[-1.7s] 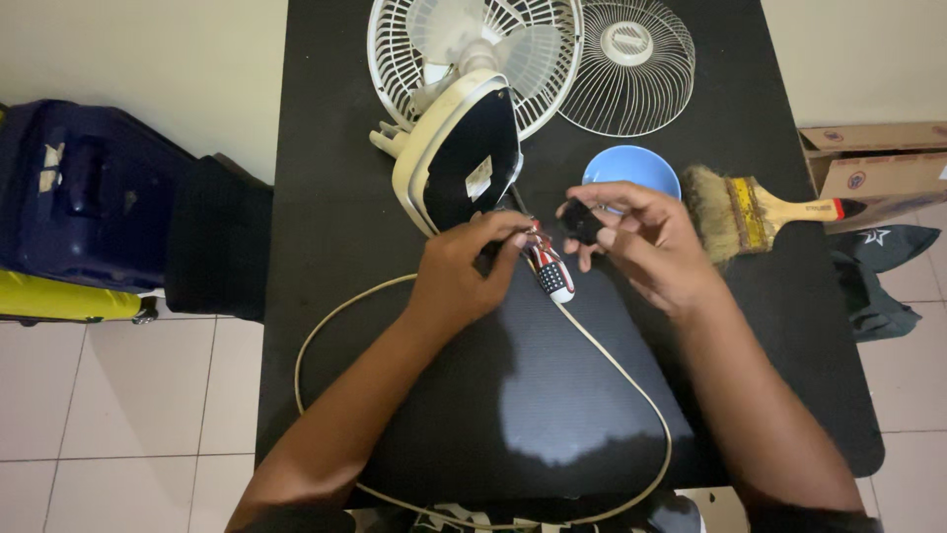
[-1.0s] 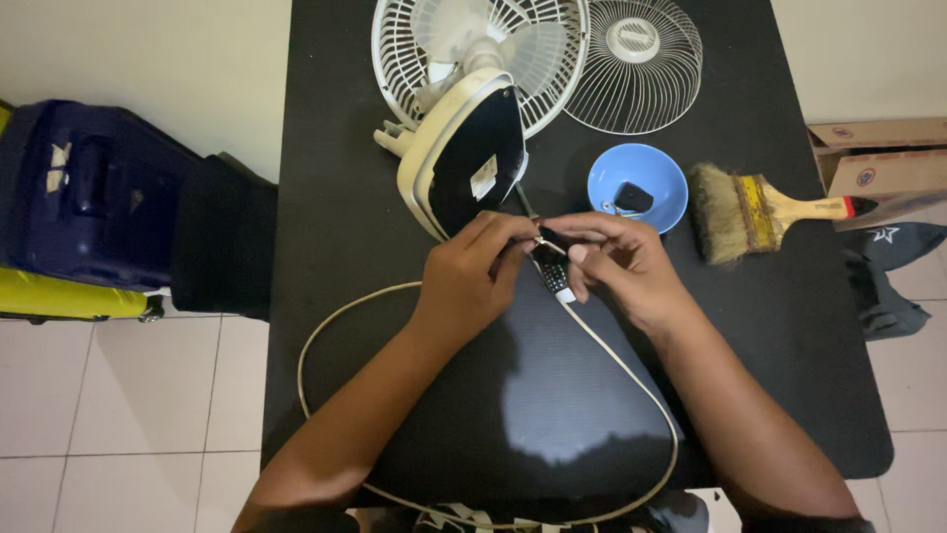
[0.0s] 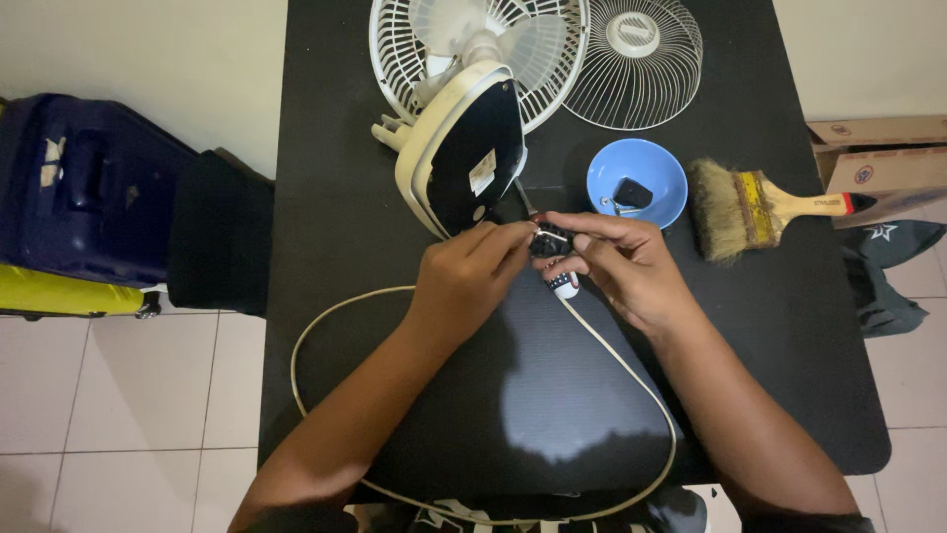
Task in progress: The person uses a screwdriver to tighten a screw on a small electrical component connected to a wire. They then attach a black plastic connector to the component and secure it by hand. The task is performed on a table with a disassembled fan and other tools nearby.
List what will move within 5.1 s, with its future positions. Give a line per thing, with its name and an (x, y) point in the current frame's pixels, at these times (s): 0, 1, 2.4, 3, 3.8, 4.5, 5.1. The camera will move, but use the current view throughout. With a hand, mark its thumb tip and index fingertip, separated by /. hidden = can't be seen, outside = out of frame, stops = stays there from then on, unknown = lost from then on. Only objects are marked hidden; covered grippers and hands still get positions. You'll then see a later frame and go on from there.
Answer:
black plastic plug housing half: (552, 241) (587, 234) (592, 215) (559, 237) (567, 229) (567, 238) (556, 252)
right hand: (576, 239)/(550, 216) (583, 247)/(568, 221) (606, 223)/(609, 197) (577, 239)/(566, 220) (582, 244)/(574, 213) (572, 247)/(567, 224) (572, 254)/(558, 227)

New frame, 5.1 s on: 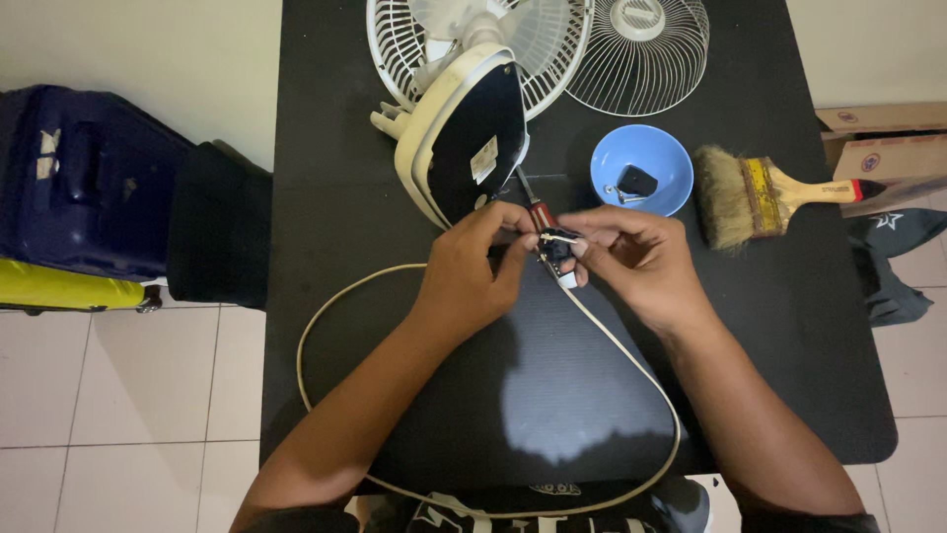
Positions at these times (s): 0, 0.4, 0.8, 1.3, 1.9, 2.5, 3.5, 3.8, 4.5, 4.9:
black plastic plug housing half: (558, 244) (560, 243) (560, 230) (570, 228) (556, 237) (542, 222) (514, 216) (530, 227) stops
left hand: (533, 237)/(527, 226) (535, 238)/(526, 224) (535, 242)/(536, 218) (525, 243)/(534, 214) (551, 264)/(554, 212) (537, 256)/(530, 207) (516, 221)/(522, 170) (524, 224)/(519, 193) (534, 260)/(544, 208) (519, 252)/(541, 205)
right hand: (575, 246)/(560, 218) (569, 255)/(563, 232) (578, 235)/(573, 222) (594, 227)/(589, 212) (582, 238)/(575, 223) (577, 239)/(581, 224) (557, 256)/(553, 245) (561, 256)/(562, 239) (571, 229)/(573, 219) (567, 232)/(565, 221)

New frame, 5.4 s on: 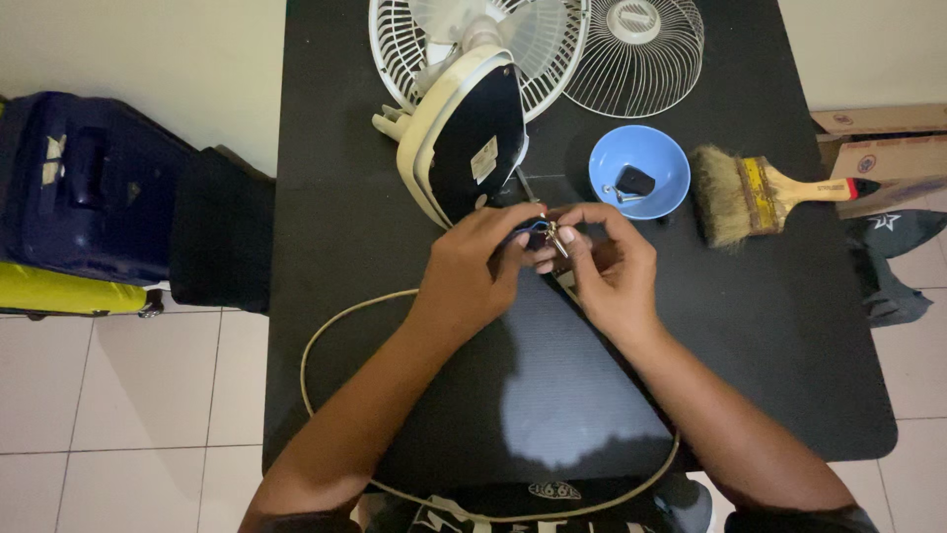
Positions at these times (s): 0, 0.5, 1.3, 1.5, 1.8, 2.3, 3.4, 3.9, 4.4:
black plastic plug housing half: (533, 234) (550, 228) (557, 237) (561, 237) (563, 231) (565, 237) (559, 260) (565, 264) (567, 268)
left hand: (525, 234)/(539, 199) (531, 255)/(544, 204) (533, 256)/(540, 230) (544, 267)/(541, 233) (538, 250)/(534, 223) (530, 257)/(542, 232) (551, 283)/(536, 272) (552, 283)/(540, 281) (558, 288)/(539, 287)
right hand: (565, 232)/(563, 222) (571, 236)/(569, 220) (584, 240)/(582, 227) (584, 238)/(586, 229) (593, 232)/(592, 225) (590, 237)/(590, 229) (584, 248)/(586, 235) (591, 254)/(587, 239) (590, 258)/(589, 243)

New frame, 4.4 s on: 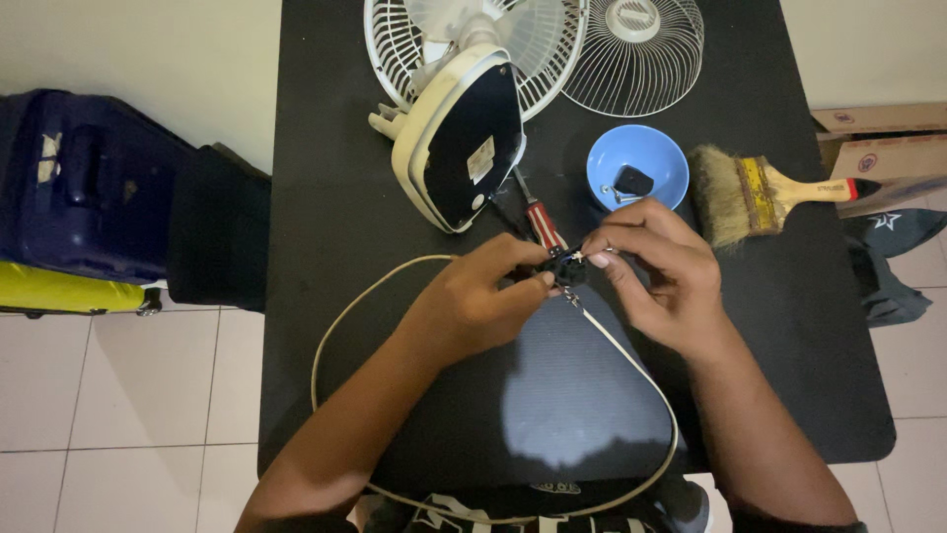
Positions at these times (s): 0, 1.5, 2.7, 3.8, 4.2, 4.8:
left hand: (558, 288)/(538, 288) (551, 286)/(567, 268) (550, 295)/(563, 270) (543, 290)/(552, 252) stops
right hand: (590, 258)/(590, 243) (605, 270)/(602, 259) (596, 273)/(593, 268) (594, 273)/(599, 269) (580, 282)/(591, 279) (595, 277)/(602, 272)

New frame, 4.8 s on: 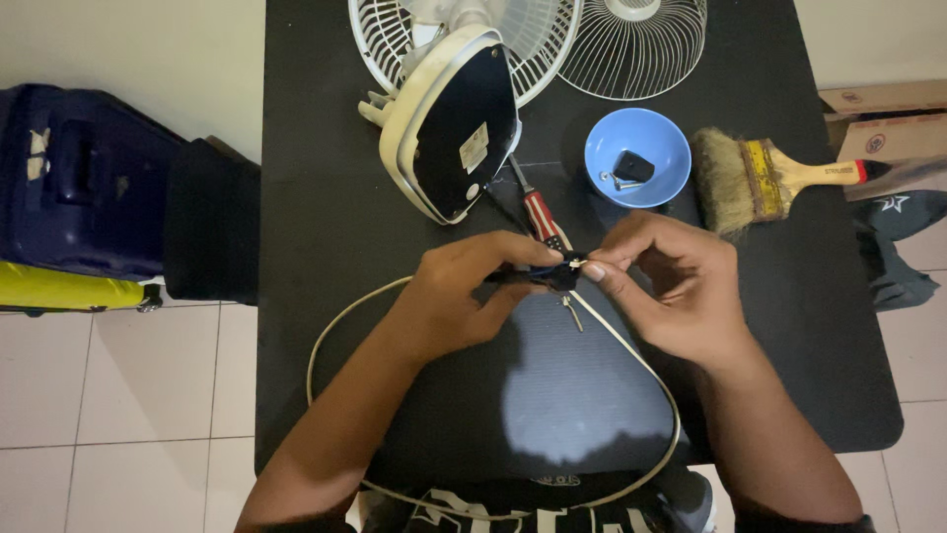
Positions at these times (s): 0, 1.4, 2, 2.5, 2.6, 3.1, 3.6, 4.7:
black plastic plug housing half: (564, 271) (575, 238) (568, 255) (559, 261) (559, 262) (555, 259) (559, 252) (562, 235)
left hand: (543, 285)/(548, 251) (534, 260)/(536, 233) (534, 274)/(533, 252) (542, 268)/(548, 241) (543, 268)/(546, 242) (546, 262)/(544, 237) (547, 273)/(556, 230) (582, 282)/(544, 267)
right hand: (592, 271)/(599, 265) (594, 244)/(586, 228) (590, 257)/(585, 244) (576, 264)/(569, 249) (575, 262)/(568, 247) (571, 265)/(567, 251) (584, 256)/(580, 242) (583, 244)/(582, 234)

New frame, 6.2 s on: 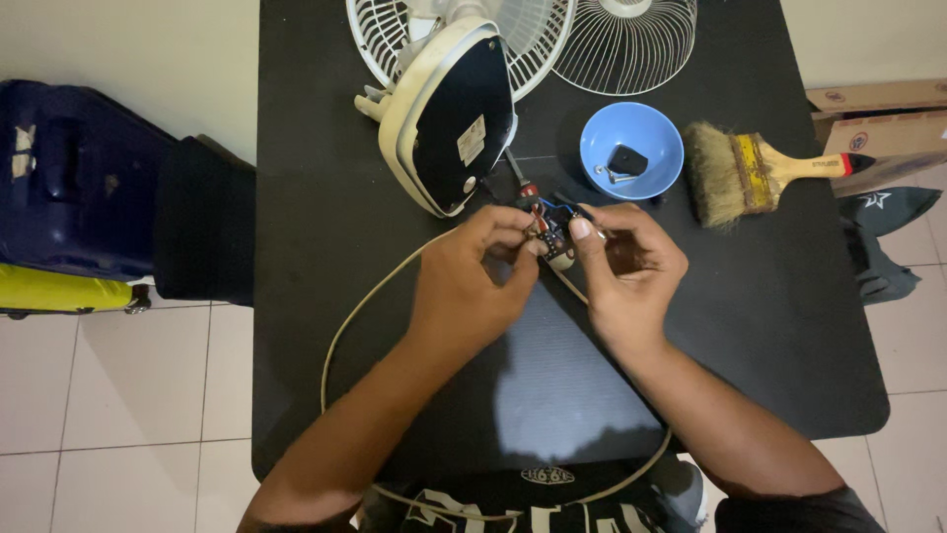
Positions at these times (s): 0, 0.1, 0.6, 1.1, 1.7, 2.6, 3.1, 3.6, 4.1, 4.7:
black plastic plug housing half: (567, 216) (568, 216) (567, 217) (570, 216) (556, 232) (542, 243) (542, 238) (560, 243) (566, 239) (563, 248)
white power cord with metal plug pins: (326, 369) (326, 368) (326, 366) (327, 372) (318, 370) (310, 366) (308, 369) (307, 374) (303, 369) (302, 368)
left hand: (542, 241)/(535, 219) (539, 245)/(526, 217) (539, 251)/(541, 228) (532, 232)/(537, 215) (541, 262)/(545, 244) (547, 263)/(532, 203) (553, 257)/(527, 212) (532, 255)/(543, 234) (530, 265)/(555, 244) (535, 279)/(552, 273)
right hand: (578, 225)/(580, 217) (580, 222)/(581, 215) (578, 223)/(580, 217) (583, 221)/(588, 216) (575, 234)/(573, 230) (564, 251)/(560, 241) (567, 244)/(563, 233) (581, 242)/(574, 236) (585, 237)/(579, 239) (588, 242)/(578, 248)

